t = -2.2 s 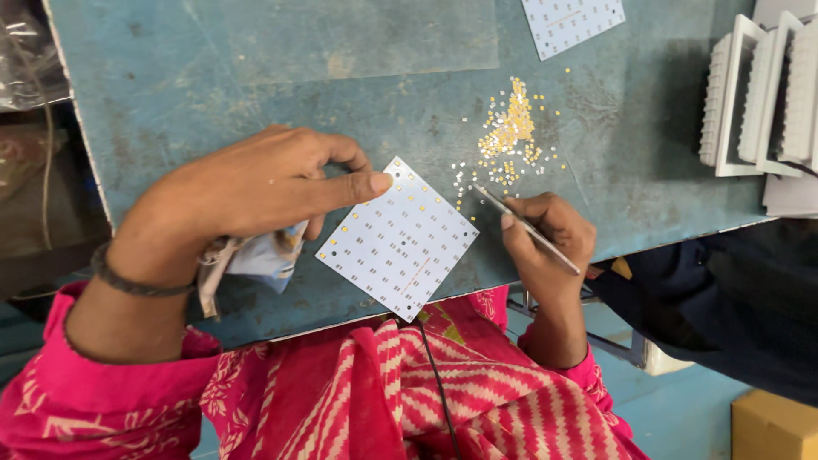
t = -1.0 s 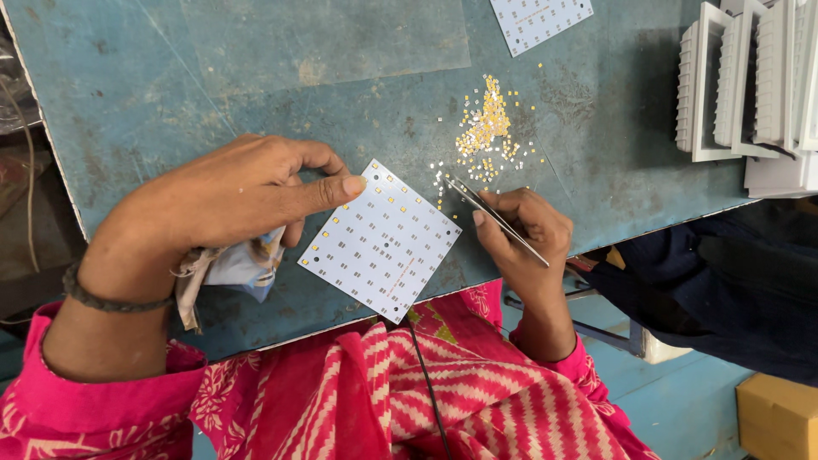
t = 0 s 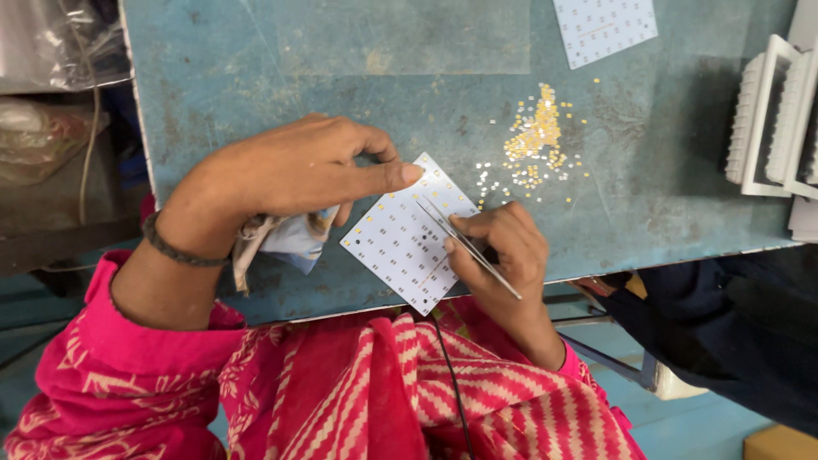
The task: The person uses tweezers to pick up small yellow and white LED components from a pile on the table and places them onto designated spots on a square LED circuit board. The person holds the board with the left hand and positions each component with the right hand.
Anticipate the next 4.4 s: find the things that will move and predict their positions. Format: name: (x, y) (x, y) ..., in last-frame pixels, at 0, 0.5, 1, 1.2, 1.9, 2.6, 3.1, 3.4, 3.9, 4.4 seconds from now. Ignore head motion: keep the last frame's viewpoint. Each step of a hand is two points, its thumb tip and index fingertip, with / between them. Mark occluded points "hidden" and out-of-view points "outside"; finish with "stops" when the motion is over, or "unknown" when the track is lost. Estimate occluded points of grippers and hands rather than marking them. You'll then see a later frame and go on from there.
metal tweezers: (470, 249) (551, 217) (550, 227) (547, 227) (511, 253) (465, 254) (567, 219) (556, 215) (536, 243) (523, 249)
blue and white cloth rag: (285, 240) (286, 234) (289, 233) (288, 233) (295, 232) (297, 234) (299, 225) (298, 228) stops
tiny yellow LED chip: hidden hidden hidden (502, 180) (452, 203) (412, 204) hidden hidden hidden hidden
tiny yellow LED chip: hidden hidden hidden hidden hidden hidden hidden (517, 164) (482, 195) (465, 208)
left hand: (425, 177)/(385, 189) (420, 169)/(392, 177) (422, 173)/(391, 178) (421, 170)/(392, 175) (427, 170)/(392, 183) (429, 178)/(392, 187) (433, 168)/(405, 174) (431, 168)/(400, 181) (429, 172)/(395, 183) (427, 172)/(391, 185)
right hand: (457, 237)/(471, 228) (536, 202)/(545, 197) (532, 211)/(545, 211) (530, 213)/(545, 215) (486, 235)/(501, 235) (443, 243)/(455, 237) (552, 199)/(558, 195) (543, 200)/(553, 196) (515, 221)/(523, 219) (498, 240)/(514, 238)

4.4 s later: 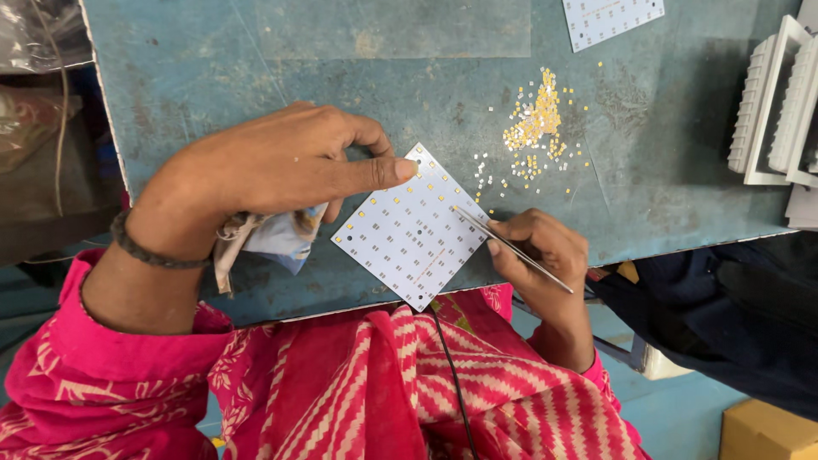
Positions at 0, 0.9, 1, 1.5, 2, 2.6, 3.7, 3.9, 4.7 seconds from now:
metal tweezers: (514, 249) (562, 218) (561, 219) (492, 265) (462, 260) (552, 240) (459, 276) (456, 277) (531, 243)
tiny yellow LED chip: hidden (517, 172) (513, 172) (435, 213) (409, 213) hidden hidden hidden hidden
tiny yellow LED chip: hidden hidden hidden hidden hidden (508, 191) (405, 226) (399, 231) hidden
right hand: (488, 240)/(505, 237) (543, 199)/(556, 202) (543, 200)/(556, 202) (468, 243)/(483, 236) (440, 251)/(457, 247) (536, 227)/(550, 225) (443, 264)/(459, 265) (433, 264)/(446, 263) (515, 229)/(529, 227)

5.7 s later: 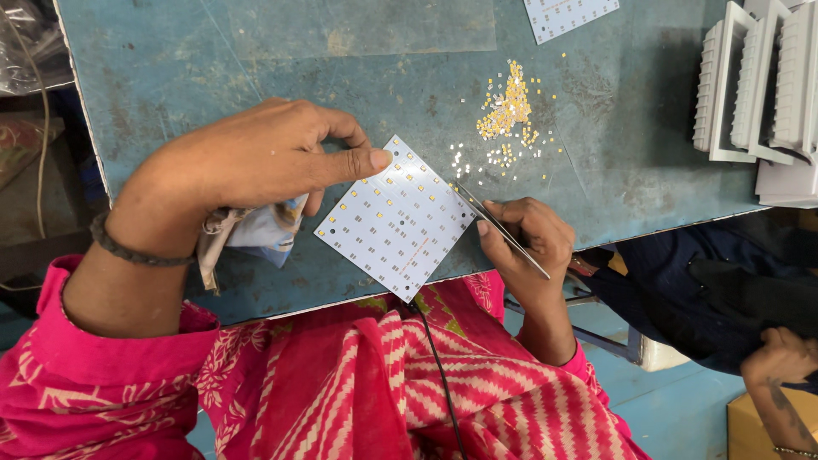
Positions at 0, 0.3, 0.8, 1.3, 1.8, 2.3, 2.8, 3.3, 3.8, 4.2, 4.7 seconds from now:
metal tweezers: (501, 231) (501, 229) (518, 243) (519, 233) (466, 257) (416, 253) (534, 237) (529, 236) (526, 236) (546, 238) (520, 244)
blue and white cloth rag: (252, 234) (251, 236) (249, 237) (248, 238) (243, 237) (248, 238) (249, 227) (252, 226) (252, 229) (248, 231) (239, 244)
tiny yellow LED chip: hidden hidden hidden (472, 184) (409, 205) (358, 209) hidden hidden hidden hidden hidden
left hand: (386, 163)/(358, 172) (390, 166)/(356, 172) (384, 164)/(354, 173) (388, 164)/(352, 172) (376, 163)/(347, 174) (370, 170)/(340, 175) (386, 156)/(353, 166) (383, 154)/(359, 154) (381, 156)/(358, 155) (377, 159)/(356, 162) (372, 170)/(348, 174)
right hand: (482, 219)/(496, 213) (485, 218)/(497, 212) (500, 224)/(514, 230) (503, 219)/(516, 220) (442, 237)/(455, 234) (391, 243)/(402, 236) (516, 221)/(526, 219) (507, 226)/(526, 225) (502, 225)/(524, 228) (526, 225)/(535, 227) (499, 238)/(512, 230)

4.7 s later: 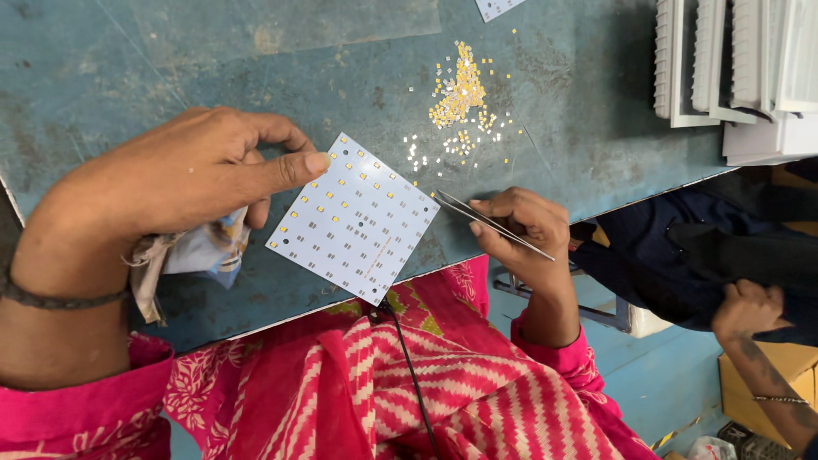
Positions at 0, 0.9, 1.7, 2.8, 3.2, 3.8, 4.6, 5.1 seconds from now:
metal tweezers: (496, 226) (493, 223) (500, 219) (394, 267) (386, 271) (447, 302) outside outside
blue and white cloth rag: (188, 258) (190, 258) hidden (195, 261) (198, 261) (151, 238) outside outside
tiny yellow LED chip: hidden hidden (445, 178) (322, 227) (315, 231) hidden hidden hidden
right hand: (474, 221)/(486, 212) (470, 217)/(485, 211) (477, 211)/(491, 208) (369, 259)/(378, 251) (363, 263)/(371, 257) (395, 294)/(410, 274) outside outside

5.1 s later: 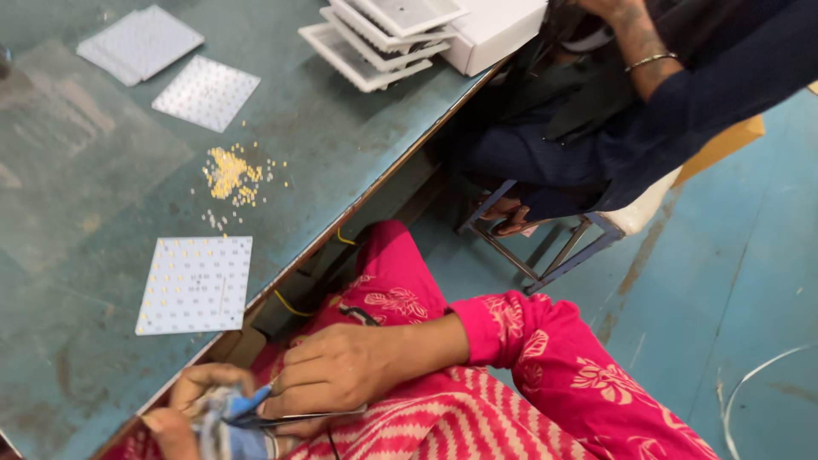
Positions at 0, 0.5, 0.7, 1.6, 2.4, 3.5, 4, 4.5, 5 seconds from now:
metal tweezers: (304, 417) (311, 376) (322, 370) (355, 314) (355, 338) (339, 240) (267, 323) (258, 372) (332, 193)
blue and white cloth rag: (233, 424) (258, 404) (262, 410) (239, 389) (286, 386) outside outside outside (14, 447)
left hand: (157, 421)/(223, 386) (258, 379)/(262, 365) (266, 381)/(265, 365) (213, 382)/(238, 336) (273, 357)/(292, 366) outside outside outside outside
right hand: (287, 423)/(271, 410) (278, 404)/(293, 402) (293, 394)/(298, 393) (317, 315)/(318, 310) (335, 342)/(339, 329) (321, 250)/(316, 230) (240, 340)/(212, 333) (250, 379)/(213, 411) (302, 224)/(295, 190)

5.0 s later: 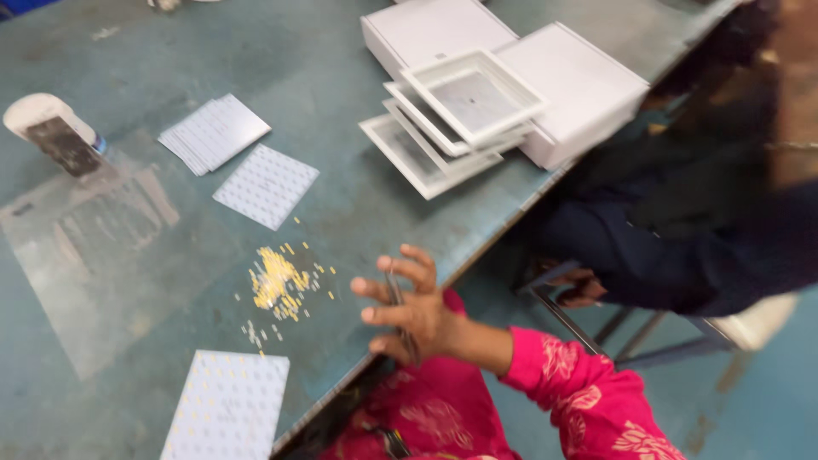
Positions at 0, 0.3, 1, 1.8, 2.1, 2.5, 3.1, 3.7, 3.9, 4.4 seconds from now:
metal tweezers: (401, 316) (378, 333) (314, 265) (332, 345) (353, 328) (270, 329) (296, 315) (291, 337) (321, 340) (266, 436)
left hand: (25, 391)/(45, 392) (46, 353)/(63, 358) outside outside outside outside/(318, 453) (341, 444)/(336, 438) (16, 384)/(24, 381) outside (6, 354)/(17, 351)
right hand: (367, 348)/(364, 314) (346, 352)/(344, 321) (288, 278)/(288, 249) (303, 354)/(313, 285) (324, 313)/(338, 264) (247, 316)/(251, 280) (278, 303)/(275, 278) (277, 322)/(271, 296) (303, 325)/(303, 299) (260, 414)/(250, 402)

